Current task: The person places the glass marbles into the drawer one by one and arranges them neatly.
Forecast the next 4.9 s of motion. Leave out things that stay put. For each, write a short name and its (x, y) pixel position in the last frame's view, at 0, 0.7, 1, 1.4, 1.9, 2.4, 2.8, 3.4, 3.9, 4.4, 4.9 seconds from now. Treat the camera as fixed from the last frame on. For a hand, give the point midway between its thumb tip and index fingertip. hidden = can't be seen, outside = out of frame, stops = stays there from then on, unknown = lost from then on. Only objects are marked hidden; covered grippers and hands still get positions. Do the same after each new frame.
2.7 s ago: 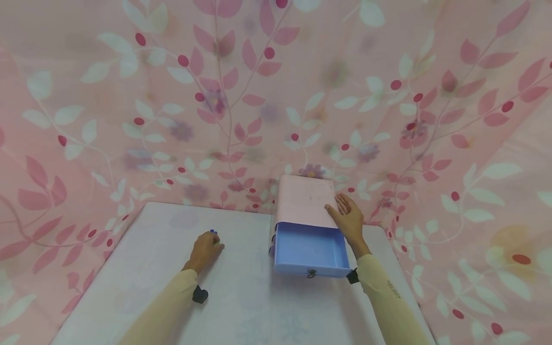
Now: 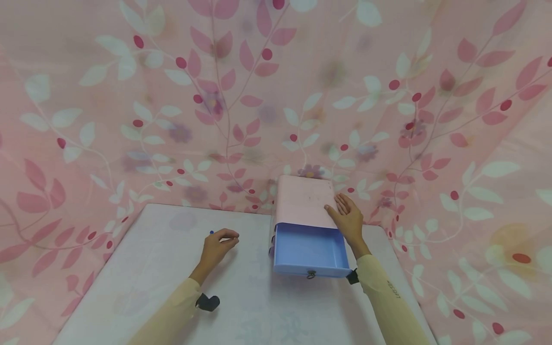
pale clear glass marble: (236, 239) (249, 237) (256, 237) (265, 235) (272, 235) (282, 239) (293, 248) (301, 253) (303, 257) hidden hidden
left hand: (235, 240) (248, 238) (255, 238) (263, 236) (271, 235) (280, 240) (293, 250) (303, 257) (304, 262) (309, 266) (316, 270)

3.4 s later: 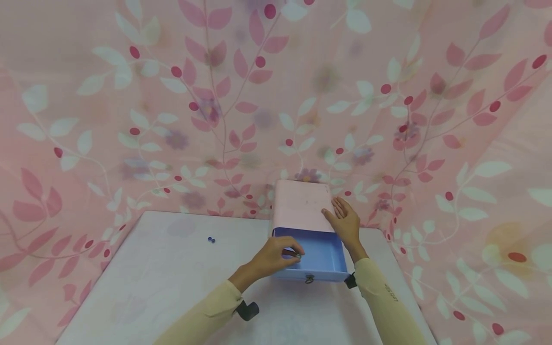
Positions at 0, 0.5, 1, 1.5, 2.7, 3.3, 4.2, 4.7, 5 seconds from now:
left hand: (300, 260) (301, 265) (306, 269) (314, 273) (322, 276) (319, 262) (297, 256) (277, 246) (260, 241)

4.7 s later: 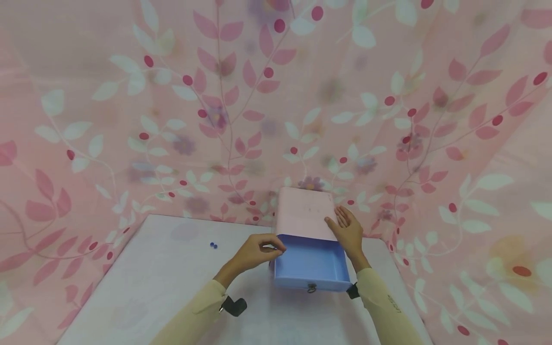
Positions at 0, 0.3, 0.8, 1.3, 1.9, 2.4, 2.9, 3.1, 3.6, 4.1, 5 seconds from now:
left hand: (281, 252) (263, 247) (238, 245) (218, 249) (215, 252) (218, 257) (218, 258) (215, 255) (213, 247) (211, 251) (207, 252)

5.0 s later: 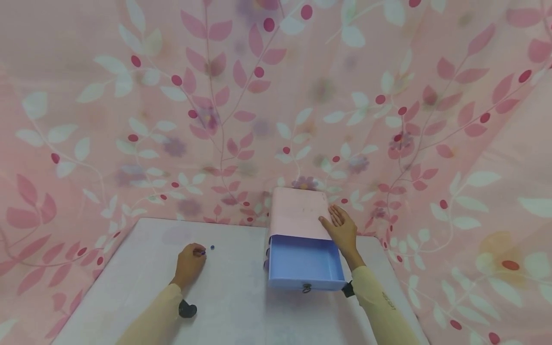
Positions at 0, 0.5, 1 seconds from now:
dark blue glass marble: (203, 252) (206, 256) (209, 299)

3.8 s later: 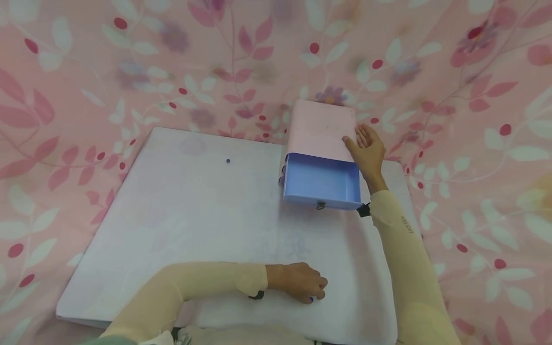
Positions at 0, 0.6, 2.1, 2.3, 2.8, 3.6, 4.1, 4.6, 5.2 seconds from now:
dark blue glass marble: (313, 299) hidden hidden (260, 198) (245, 189) (222, 176) (223, 176) (222, 177) hidden
left hand: (313, 303) (314, 311) (271, 213) (258, 200) (227, 179) (221, 178) stops

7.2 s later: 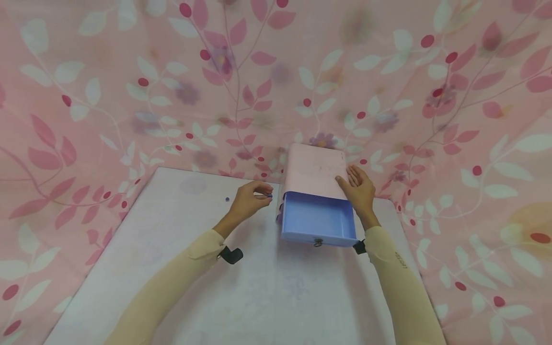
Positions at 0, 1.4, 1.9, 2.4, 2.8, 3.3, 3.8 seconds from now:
dark blue glass marble: (270, 196) (307, 220) (306, 223) (303, 228) (303, 229) stops
left hand: (269, 195) (308, 221) (309, 226) (306, 233) (307, 231) (301, 219) (271, 193)

